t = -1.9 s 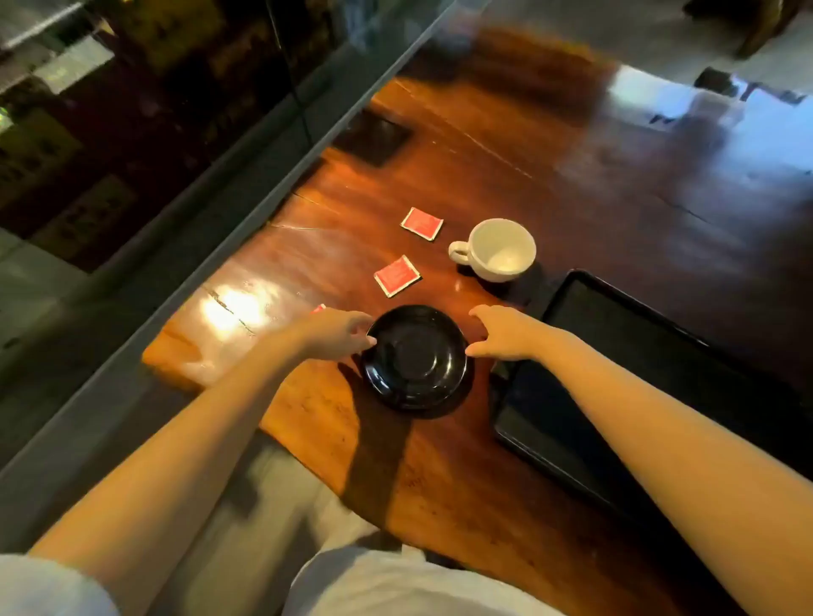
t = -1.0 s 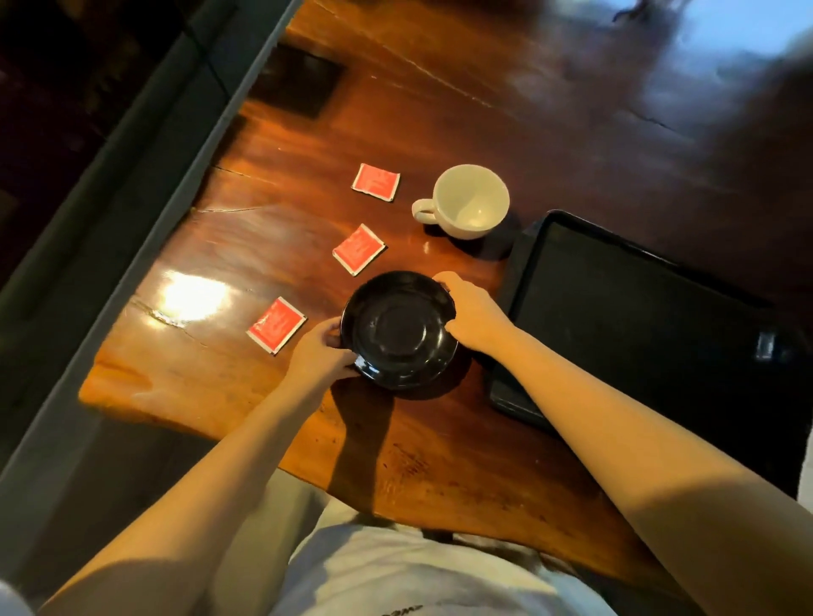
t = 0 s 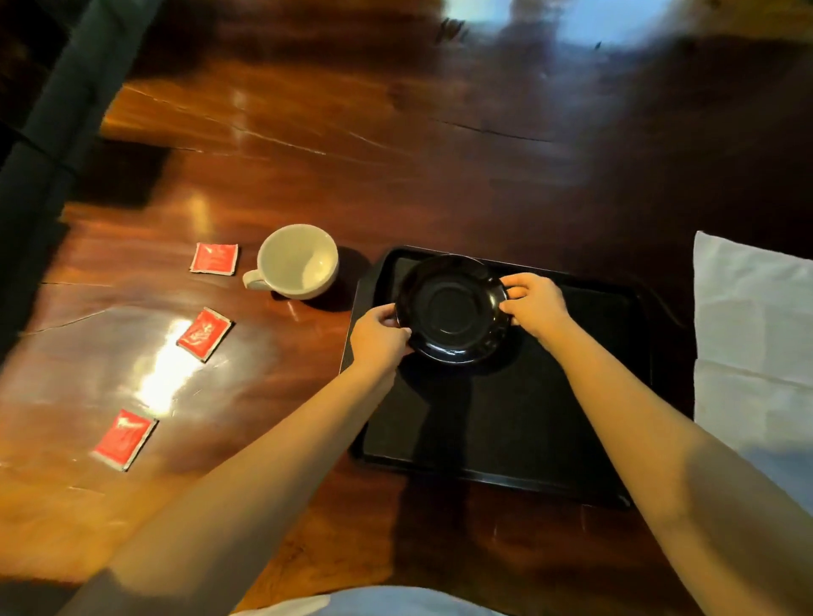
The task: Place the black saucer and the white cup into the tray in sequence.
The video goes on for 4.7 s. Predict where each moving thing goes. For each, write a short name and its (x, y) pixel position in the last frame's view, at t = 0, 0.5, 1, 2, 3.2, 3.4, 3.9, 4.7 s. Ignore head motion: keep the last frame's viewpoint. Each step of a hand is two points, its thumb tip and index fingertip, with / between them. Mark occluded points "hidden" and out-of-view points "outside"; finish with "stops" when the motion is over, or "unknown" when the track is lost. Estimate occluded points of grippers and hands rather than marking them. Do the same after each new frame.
black saucer: (452, 309) (454, 311) (454, 312) (451, 326) stops
white cup: (297, 262) (297, 262) (297, 262) (301, 261) (454, 264) (463, 282) (462, 304) (466, 310)
left hand: (407, 334)/(402, 307) (410, 336)/(403, 309) (395, 325)/(383, 297) (261, 293)/(262, 273) (397, 273)/(407, 264) (405, 279)/(417, 273) (405, 299)/(417, 293) (407, 284)/(422, 257)
right hand: (501, 310)/(500, 282) (503, 307)/(499, 281) (500, 298)/(500, 270) (334, 297)/(343, 242) (457, 317)/(478, 246) (463, 334)/(489, 266) (459, 347)/(486, 290) (541, 344)/(543, 307)

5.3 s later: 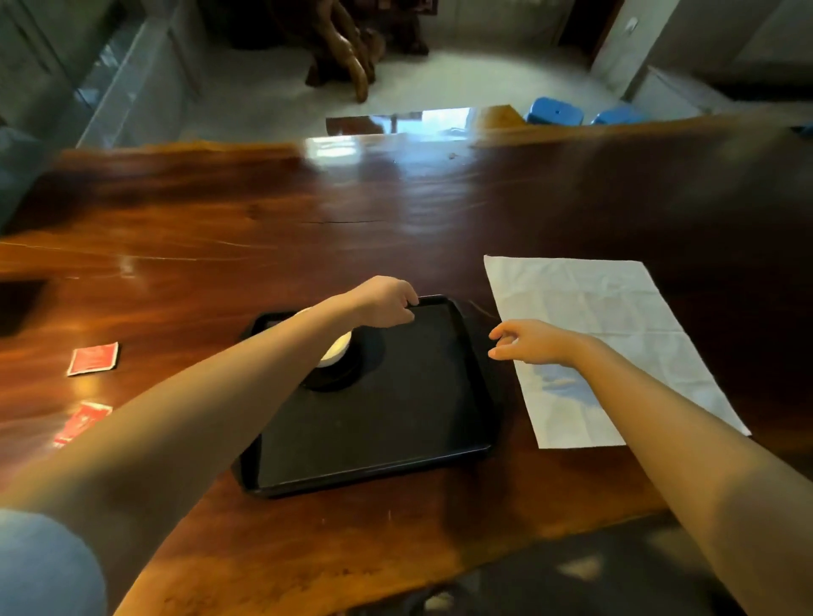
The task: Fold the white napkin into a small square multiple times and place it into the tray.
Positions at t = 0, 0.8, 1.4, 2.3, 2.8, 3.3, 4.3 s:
white cloth napkin: (603, 337) (603, 337) (583, 344) (585, 320) (568, 299) (555, 310) (560, 306)
left hand: (413, 311)/(417, 296) (562, 422)/(558, 388) (547, 420)/(545, 396) (558, 333)/(559, 333) (505, 255)/(504, 262) (483, 274)/(479, 279) (492, 261)/(483, 264)
right hand: (490, 350)/(490, 335) (630, 431)/(618, 388) (677, 428)/(664, 407) (689, 332)/(693, 335) (652, 241)/(649, 244) (619, 248)/(615, 249) (630, 253)/(626, 253)

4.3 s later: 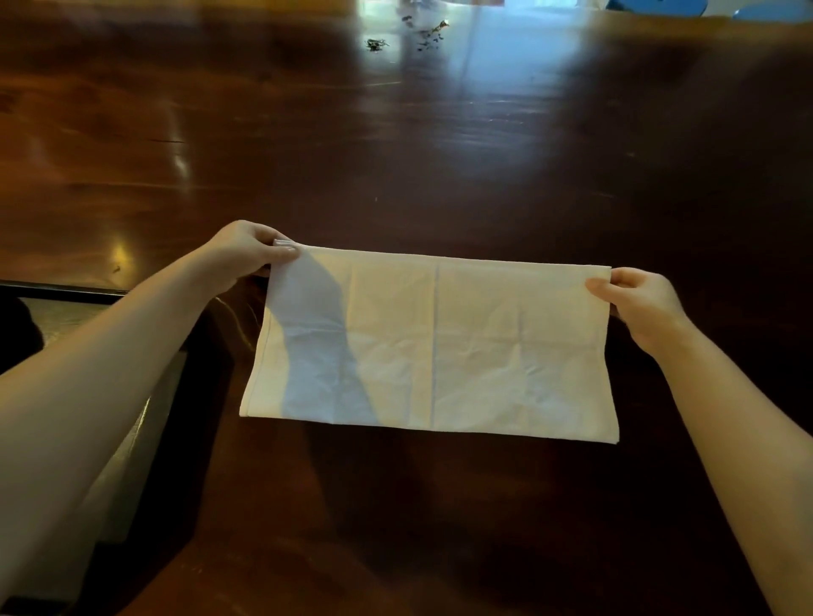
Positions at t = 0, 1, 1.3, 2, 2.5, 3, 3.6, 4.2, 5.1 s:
left hand: (300, 248)/(298, 248) (292, 244)/(288, 255) (282, 240)/(271, 232) (338, 285)/(318, 249) (376, 352)/(359, 306) (340, 391)/(339, 329) (260, 398)/(311, 376) (259, 356)/(271, 341) (270, 278)/(283, 306)
right hand: (587, 280)/(584, 276) (591, 278)/(590, 281) (589, 283)/(602, 270) (511, 322)/(534, 288) (513, 323)/(534, 288) (516, 421)/(504, 364) (624, 454)/(590, 406) (590, 451)/(587, 413) (624, 302)/(609, 328)

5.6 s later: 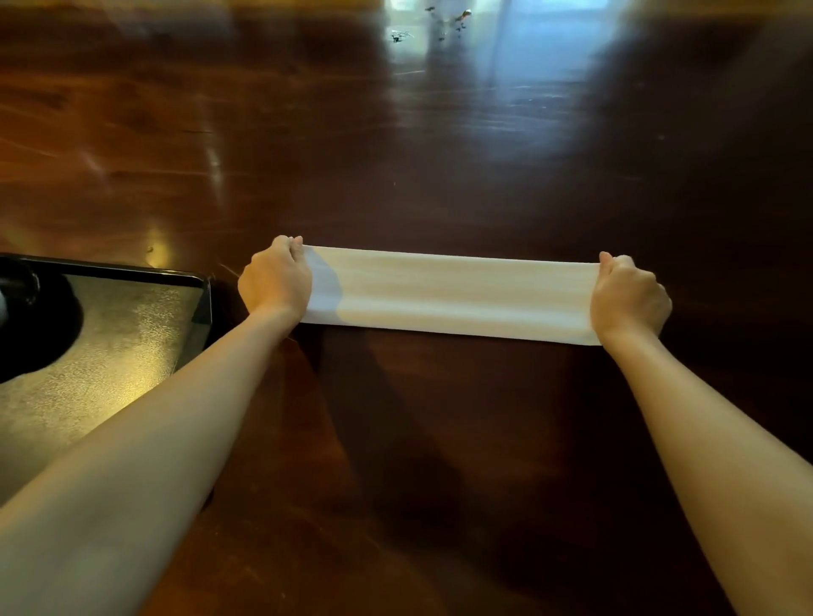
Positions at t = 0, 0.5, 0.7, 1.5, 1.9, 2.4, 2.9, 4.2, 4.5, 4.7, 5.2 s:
white cloth napkin: (450, 296) (447, 297) (447, 296) (450, 289) (452, 298) (463, 302) (464, 297) (449, 336) (447, 335) (446, 334) (423, 335)
left hand: (292, 232)/(289, 251) (297, 242)/(286, 257) (297, 240)/(289, 255) (312, 227)/(297, 230) (318, 251)/(310, 251) (304, 266)/(306, 284) (294, 260)/(295, 269) (301, 358)/(284, 366) (440, 327)/(443, 286) (454, 341)/(446, 293) (459, 342)/(445, 289)
right hand: (614, 249)/(622, 270) (607, 254)/(618, 277) (610, 256)/(623, 273) (608, 252)/(630, 260) (605, 242)/(628, 267) (654, 218)/(648, 252) (646, 238)/(628, 251) (630, 392)/(619, 372) (618, 356)/(646, 342) (615, 358)/(646, 332) (535, 333)/(539, 302)

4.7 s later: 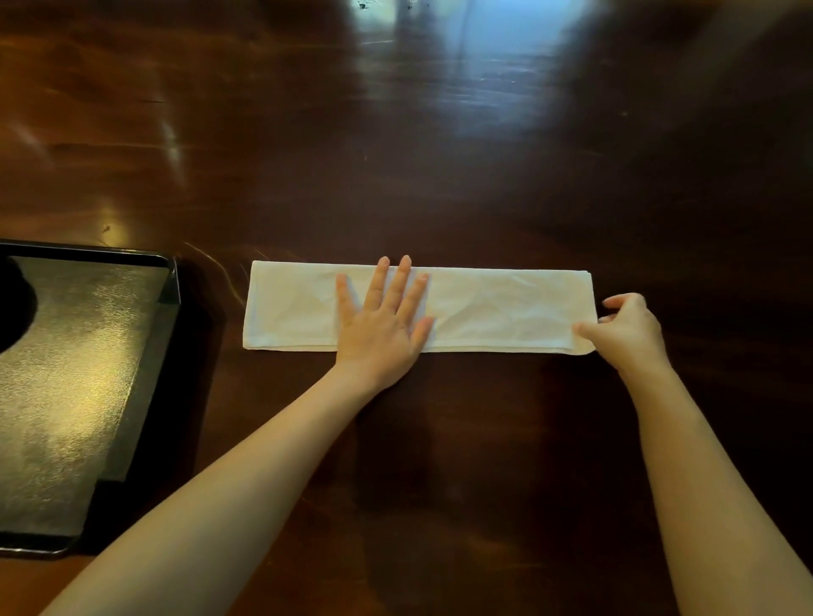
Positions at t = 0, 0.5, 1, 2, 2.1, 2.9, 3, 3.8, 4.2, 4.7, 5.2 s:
white cloth napkin: (422, 309) (399, 309) (378, 307) (372, 306) (372, 306) (390, 305) (388, 310) (427, 322) (426, 326) (429, 334) (414, 339)
left hand: (430, 315)/(421, 268) (434, 315)/(419, 264) (410, 305)/(405, 262) (403, 311)/(395, 264) (407, 309)/(400, 264) (301, 295)/(260, 247) (296, 290)/(243, 251) (412, 346)/(416, 306) (416, 346)/(411, 307) (405, 361)/(400, 332) (382, 354)/(376, 334)
right hand: (580, 326)/(608, 301) (506, 304)/(510, 273) (446, 305)/(452, 274) (430, 317)/(424, 269) (427, 319)/(424, 269) (430, 337)/(456, 277) (427, 342)/(461, 285) (423, 348)/(462, 294) (424, 349)/(466, 297) (419, 366)/(467, 326) (450, 314)/(436, 290)

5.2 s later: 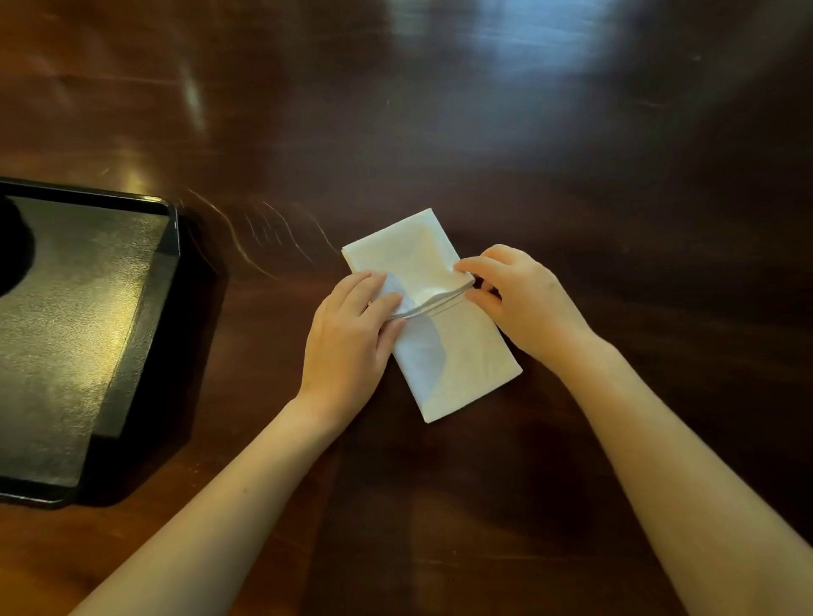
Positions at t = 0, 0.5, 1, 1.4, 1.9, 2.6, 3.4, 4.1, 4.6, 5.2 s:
white cloth napkin: (431, 307) (425, 300) (419, 293) (418, 289) (424, 288) (419, 299) (422, 301) (410, 264) (415, 248) (400, 253)
left hand: (395, 322)/(390, 300) (385, 314)/(383, 307) (367, 311)/(370, 305) (372, 311)/(371, 301) (397, 319)/(385, 293) (383, 319)/(392, 285) (387, 302)/(394, 297) (393, 324)/(389, 289) (380, 264)/(371, 290) (366, 274)/(363, 288)
right hand: (472, 282)/(459, 255) (466, 273)/(460, 268) (472, 271)/(460, 269) (463, 254)/(456, 256) (464, 259)/(459, 259) (447, 328)/(446, 265) (478, 365)/(457, 316) (464, 279)/(458, 269) (449, 276)/(451, 280) (452, 249)/(457, 279)

